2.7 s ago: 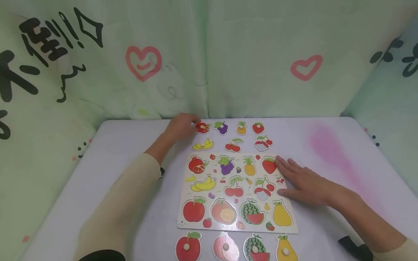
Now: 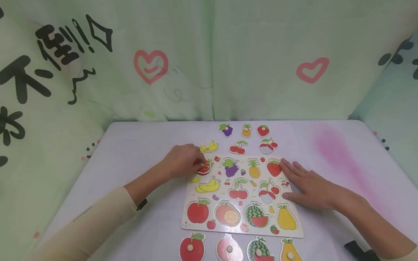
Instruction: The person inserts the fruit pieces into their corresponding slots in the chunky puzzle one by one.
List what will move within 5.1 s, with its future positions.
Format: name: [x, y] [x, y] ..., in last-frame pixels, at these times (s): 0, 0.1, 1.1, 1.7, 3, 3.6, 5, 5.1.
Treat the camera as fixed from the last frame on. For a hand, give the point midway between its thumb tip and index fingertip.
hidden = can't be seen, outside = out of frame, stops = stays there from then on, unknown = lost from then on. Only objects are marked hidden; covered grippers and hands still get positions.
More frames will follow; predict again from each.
purple grape puzzle piece: [226, 130] [226, 130] [226, 130] [226, 130] [227, 130] [228, 131] [231, 149] [231, 154]
left hand: [209, 165] [210, 166] [209, 167] [210, 168] [232, 131] [234, 130] [236, 147] [237, 152]

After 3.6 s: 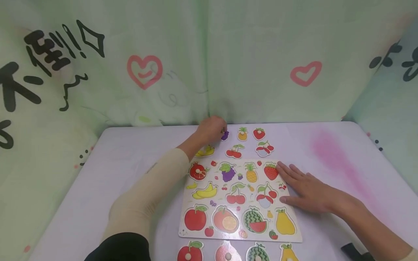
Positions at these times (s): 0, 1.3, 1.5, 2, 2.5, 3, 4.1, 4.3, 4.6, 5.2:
purple grape puzzle piece: [224, 134] [228, 152] [229, 158] [229, 173] stops
left hand: [230, 134] [233, 150] [234, 156] [236, 170] [238, 173] [237, 172] [240, 163] [242, 153] [243, 141] [248, 133]

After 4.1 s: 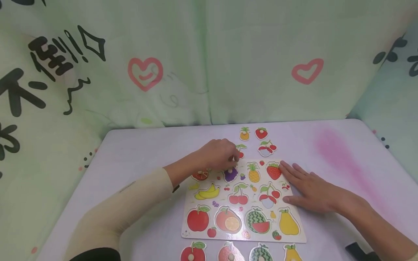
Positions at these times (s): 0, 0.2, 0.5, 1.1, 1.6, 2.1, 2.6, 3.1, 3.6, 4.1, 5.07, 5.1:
pineapple puzzle piece: [244, 134] [244, 134] [244, 134] [245, 135] [245, 135] [248, 138] [252, 155] [254, 172] stops
left hand: [242, 163] [244, 153] [245, 141] [250, 133] [250, 134] [253, 136] [257, 153] [259, 168] [260, 171] stops

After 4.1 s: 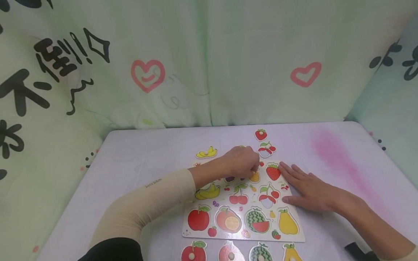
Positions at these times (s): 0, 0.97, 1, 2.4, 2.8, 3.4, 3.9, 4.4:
strawberry puzzle piece: [261, 135] [261, 135] [261, 135] [262, 136] [263, 136] [265, 135] [270, 156] [273, 171]
left hand: [259, 172] [261, 172] [261, 171] [268, 135] [268, 136] [270, 135] [276, 153] [278, 167]

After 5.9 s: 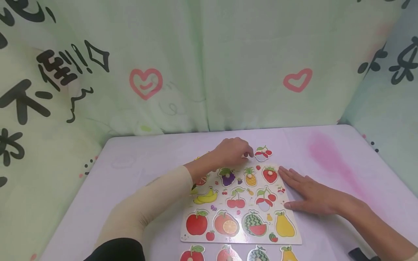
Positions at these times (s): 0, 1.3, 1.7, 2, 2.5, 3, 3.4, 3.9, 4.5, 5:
yellow banana puzzle piece: hidden [206, 156] [202, 152] [199, 161] [202, 183] [206, 194] [207, 195] [207, 196] [207, 196] [202, 198]
left hand: [255, 158] [211, 156] [207, 154] [204, 162] [209, 182] [213, 194] [213, 196] [213, 196] [215, 195] [227, 172]

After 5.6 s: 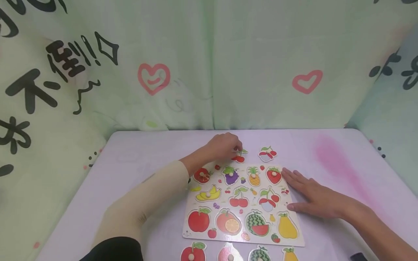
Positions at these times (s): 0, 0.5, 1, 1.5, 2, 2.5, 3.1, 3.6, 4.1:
red cherry puzzle piece: [238, 157] [240, 156] [240, 161] [241, 176] [239, 194] [239, 198] stops
left hand: [244, 154] [245, 153] [246, 159] [246, 173] [245, 191] [246, 196] [245, 198] [246, 197] [248, 192]

